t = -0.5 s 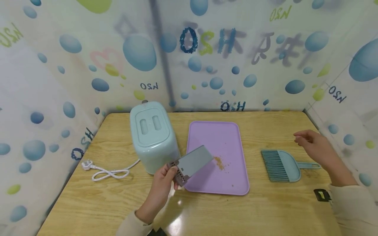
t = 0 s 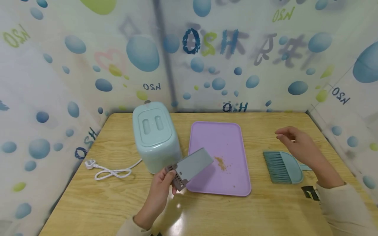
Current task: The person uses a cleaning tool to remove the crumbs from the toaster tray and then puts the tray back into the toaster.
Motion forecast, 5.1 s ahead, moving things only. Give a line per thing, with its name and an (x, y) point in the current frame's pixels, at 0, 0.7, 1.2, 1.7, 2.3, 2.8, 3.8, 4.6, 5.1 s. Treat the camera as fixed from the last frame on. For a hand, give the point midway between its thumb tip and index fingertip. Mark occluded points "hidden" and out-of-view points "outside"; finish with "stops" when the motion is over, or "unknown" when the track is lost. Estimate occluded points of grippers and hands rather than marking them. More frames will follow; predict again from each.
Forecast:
grey metal crumb tray: (191, 168) (187, 174) (184, 180) (177, 185) (170, 190) (166, 191) (158, 194) (154, 195) (161, 195)
left hand: (174, 174) (169, 181) (166, 185) (158, 191) (150, 198) (147, 200) (140, 204) (139, 208) (154, 212)
right hand: (274, 134) (255, 134) (244, 137) (233, 137) (215, 136) (202, 135) (171, 141) (167, 143) (168, 142)

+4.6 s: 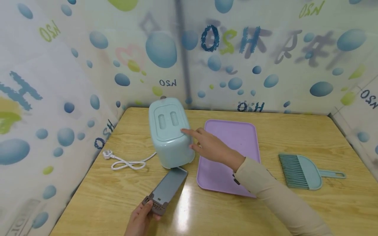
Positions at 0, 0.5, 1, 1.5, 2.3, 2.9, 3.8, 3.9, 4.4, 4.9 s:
grey metal crumb tray: (167, 189) (174, 190) (179, 189) (184, 188) (183, 180) (183, 173) (180, 169) (180, 169) (180, 167) hidden
left hand: (153, 200) (167, 206) (175, 209) (184, 207) (184, 194) (181, 182) (181, 175) (181, 175) (180, 173) (179, 170)
right hand: (182, 139) (183, 139) (183, 139) (183, 139) (183, 138) (181, 138) (174, 138) (173, 139) stops

